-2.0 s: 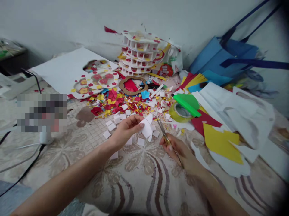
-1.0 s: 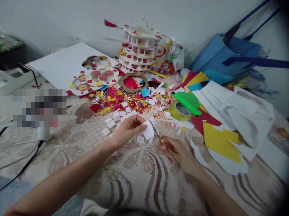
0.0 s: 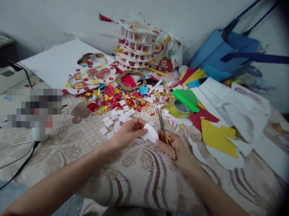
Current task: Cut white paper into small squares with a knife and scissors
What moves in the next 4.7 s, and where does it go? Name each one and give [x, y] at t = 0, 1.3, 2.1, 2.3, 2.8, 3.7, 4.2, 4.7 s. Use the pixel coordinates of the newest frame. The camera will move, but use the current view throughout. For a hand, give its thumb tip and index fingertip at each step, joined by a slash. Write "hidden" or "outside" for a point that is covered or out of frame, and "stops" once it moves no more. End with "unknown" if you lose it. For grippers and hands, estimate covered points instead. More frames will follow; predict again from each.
gold-handled scissors: [164, 133] [168, 131] [168, 130] [166, 137] [166, 146] [163, 145] stops
small white paper piece: [150, 133] [154, 137] [148, 133] [143, 128] [142, 129] [140, 129] stops
left hand: [150, 131]/[146, 127] [154, 138]/[148, 137] [148, 128]/[151, 124] [144, 123]/[148, 119] [143, 125]/[147, 123] [142, 125]/[147, 124] stops
right hand: [155, 141]/[157, 141] [160, 138]/[160, 141] [165, 133]/[160, 140] [162, 144]/[164, 145] [162, 153]/[173, 155] [159, 152]/[174, 154] [158, 151]/[173, 153] [159, 151]/[170, 154]

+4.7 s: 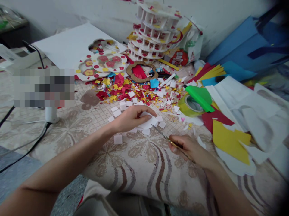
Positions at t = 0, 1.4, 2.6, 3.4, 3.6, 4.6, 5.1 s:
gold-handled scissors: [171, 142] [182, 127] [176, 132] [173, 134] [171, 134] [168, 133] [167, 134]
small white paper piece: [149, 122] [154, 120] [159, 138] [153, 109] [153, 110] [157, 117] [154, 117]
left hand: [150, 118]/[155, 118] [154, 116]/[151, 113] [165, 130]/[161, 131] [151, 107]/[144, 109] [151, 106]/[144, 108] [156, 114]/[148, 115] [155, 114]/[147, 114]
right hand: [166, 146]/[178, 151] [172, 131]/[171, 132] [164, 140]/[165, 141] [168, 135]/[166, 139] [165, 137]/[168, 142] [162, 137]/[170, 145] [162, 136]/[169, 147]

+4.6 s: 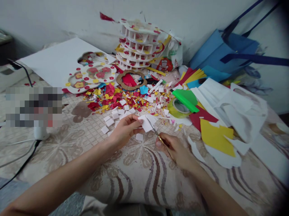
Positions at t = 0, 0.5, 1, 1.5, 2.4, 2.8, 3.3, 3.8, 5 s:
gold-handled scissors: [159, 137] [158, 138] [158, 138] [158, 139] [158, 138] [175, 126] [168, 135] [155, 157] [153, 156]
small white paper piece: [147, 123] [145, 123] [147, 126] [148, 128] [148, 129] [140, 120] [132, 113] [126, 107] [125, 106]
left hand: [145, 121]/[139, 121] [145, 120]/[138, 121] [147, 123]/[140, 123] [148, 125]/[141, 125] [148, 126]/[141, 125] [141, 117]/[136, 117] [134, 110]/[130, 110] [127, 104]/[122, 103] [126, 103]/[121, 103]
right hand: [154, 142]/[162, 148] [154, 141]/[162, 151] [153, 143]/[162, 151] [156, 143]/[159, 151] [154, 140]/[160, 150] [175, 124]/[170, 135] [162, 143]/[167, 140] [157, 157]/[152, 148] [167, 97]/[162, 93]

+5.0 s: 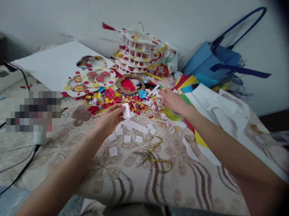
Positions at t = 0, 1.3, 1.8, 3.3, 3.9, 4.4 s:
gold-handled scissors: [153, 157] [153, 157] [153, 157] [152, 157] [156, 152] [153, 140]
small white paper piece: [126, 110] [120, 106] [126, 115] [133, 118] [134, 116] [135, 116]
short white paper strip: [126, 120] [126, 120] [127, 117] [139, 116] stops
left hand: [127, 108]/[123, 107] [120, 104]/[116, 104] [129, 111]/[127, 110] [136, 121]/[135, 121] [137, 119]/[134, 116] [138, 119]/[133, 118]
right hand: [164, 101]/[160, 98] [138, 119]/[140, 118] [147, 116]/[147, 116] [156, 158]/[155, 151] [162, 157]/[161, 152] [151, 146]/[149, 146]

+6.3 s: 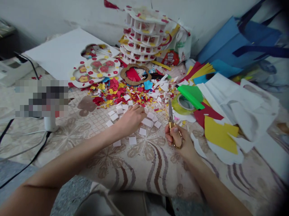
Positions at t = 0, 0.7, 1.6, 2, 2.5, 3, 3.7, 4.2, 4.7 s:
gold-handled scissors: [172, 125] [176, 126] [165, 135] [164, 135] [171, 130] [170, 127] [171, 127] [172, 126] [169, 124]
long white paper strip: [147, 122] [158, 128] [147, 117] [147, 117] [149, 122] [153, 130] [156, 131] [149, 130] [148, 131]
left hand: [141, 122]/[146, 120] [159, 130]/[159, 127] [150, 118]/[147, 121] [150, 119]/[147, 121] [149, 124]/[148, 124] [153, 133]/[152, 132] [152, 135]/[152, 133] [117, 123]/[120, 126] [110, 124]/[111, 125]
right hand: [171, 126]/[166, 133] [166, 127]/[167, 132] [159, 139]/[163, 145] [160, 138]/[165, 146] [166, 131]/[163, 135] [160, 130]/[161, 130] [160, 129]/[164, 129] [162, 128]/[165, 130] [159, 127]/[163, 132]

